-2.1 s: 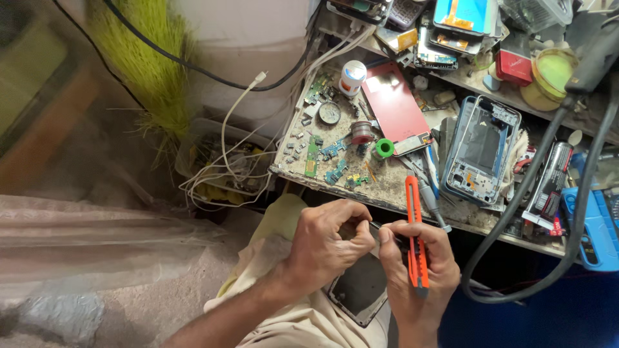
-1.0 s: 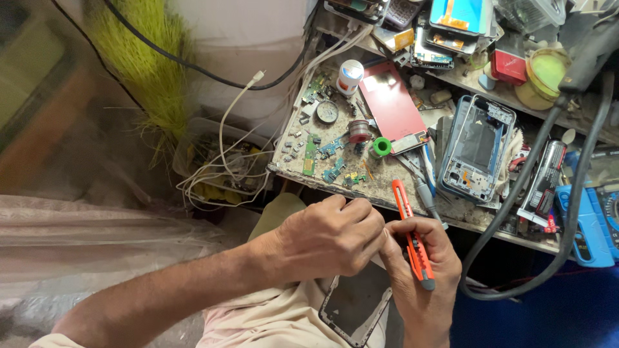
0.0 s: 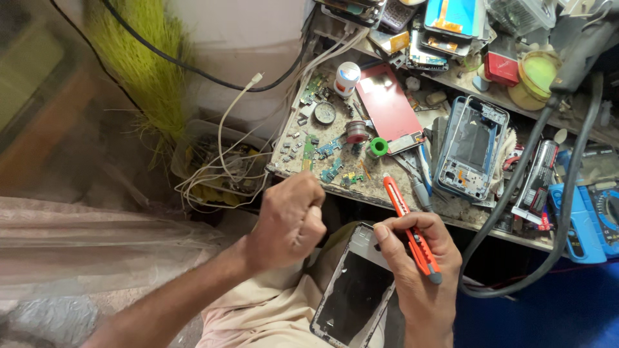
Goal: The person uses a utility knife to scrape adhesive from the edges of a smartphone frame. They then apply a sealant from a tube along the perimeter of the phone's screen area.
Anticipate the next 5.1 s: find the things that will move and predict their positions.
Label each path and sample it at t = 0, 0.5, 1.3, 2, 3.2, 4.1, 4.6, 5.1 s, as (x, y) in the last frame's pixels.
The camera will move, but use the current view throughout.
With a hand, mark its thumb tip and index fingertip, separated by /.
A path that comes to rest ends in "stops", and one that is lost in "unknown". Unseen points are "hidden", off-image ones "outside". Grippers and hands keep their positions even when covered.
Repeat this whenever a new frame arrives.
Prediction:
orange utility knife: (411, 230) (403, 209) (380, 231) (386, 231) (392, 232) (398, 233) (396, 233) (403, 233)
silver and black smartphone frame: (356, 286) (360, 273) (366, 235) stops
left hand: (311, 207)/(310, 207) (357, 239)/(356, 194) (355, 201)/(349, 176) stops
right hand: (382, 231)/(396, 225) (377, 213)/(388, 205) (370, 225)/(379, 207) (377, 223)/(384, 206) (382, 224)/(390, 207) (391, 224)/(397, 210) (387, 224)/(394, 207) (395, 223)/(402, 209)

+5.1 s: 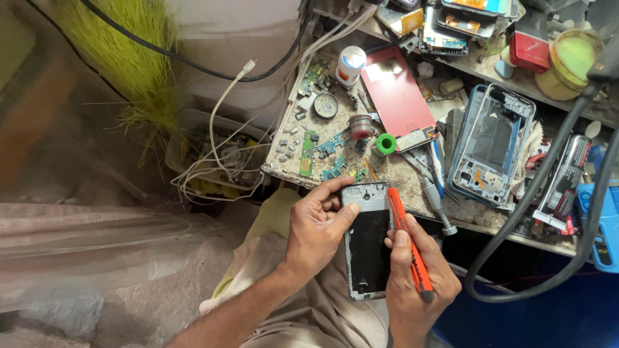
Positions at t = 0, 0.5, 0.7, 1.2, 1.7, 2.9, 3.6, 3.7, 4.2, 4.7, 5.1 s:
orange utility knife: (410, 244) (406, 243) (406, 246) (433, 253) (361, 242) (351, 239) (351, 238) (352, 237) (353, 237) (358, 234) (353, 236)
silver and black smartphone frame: (368, 241) (367, 241) (368, 241) (372, 222) (370, 205) stops
left hand: (356, 207)/(354, 179) (356, 207)/(353, 180) (356, 207)/(354, 180) (348, 222)/(326, 180) (329, 212)/(333, 189) (333, 209)/(344, 202) (332, 208)/(342, 204) (333, 208)/(342, 204) (333, 207)/(344, 200) (334, 205)/(345, 197) (332, 206)/(342, 203)
right hand: (402, 233)/(409, 217) (398, 232)/(405, 218) (399, 234)/(406, 218) (424, 244)/(440, 221) (351, 236)/(353, 216) (344, 231)/(343, 215) stops

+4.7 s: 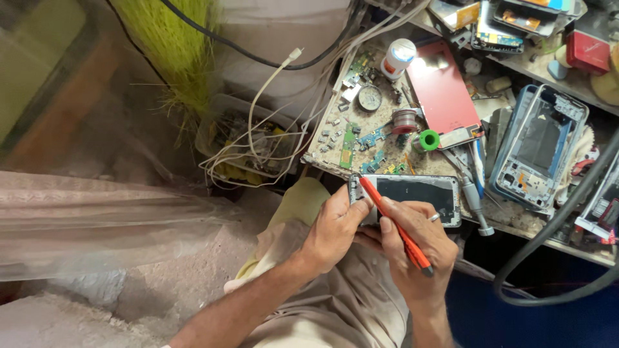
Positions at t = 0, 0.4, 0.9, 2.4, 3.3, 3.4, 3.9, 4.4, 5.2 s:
orange utility knife: (396, 225) (391, 227) (388, 228) (395, 230) (418, 236) (435, 237) (474, 237) (469, 236) (468, 236)
right hand: (385, 219)/(388, 201) (381, 220)/(384, 202) (380, 219)/(384, 202) (387, 221)/(392, 203) (412, 224)/(416, 209) (431, 226)/(438, 210) (472, 225)/(480, 208) (465, 223)/(476, 207) (464, 223)/(473, 209)

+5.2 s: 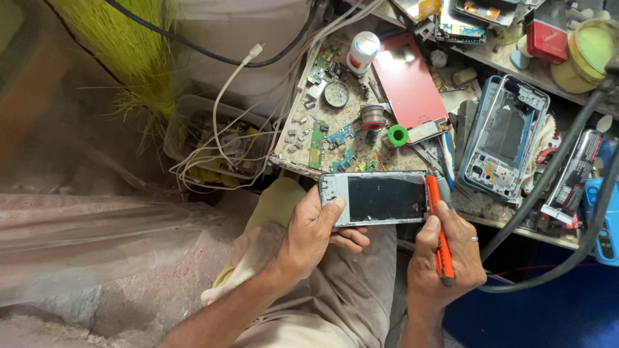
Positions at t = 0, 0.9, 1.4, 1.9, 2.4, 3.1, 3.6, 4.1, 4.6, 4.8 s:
orange utility knife: (440, 230) (440, 231) (432, 231) (409, 232) (405, 231) (387, 234) (370, 233) (359, 236) (369, 233) (368, 233)
right hand: (436, 217)/(444, 203) (436, 218)/(444, 203) (428, 216)/(434, 203) (405, 219)/(412, 205) (399, 220)/(405, 205) (382, 222)/(387, 207) (364, 223)/(369, 206) (353, 226)/(357, 209) (362, 222)/(366, 206) (362, 223)/(366, 207)

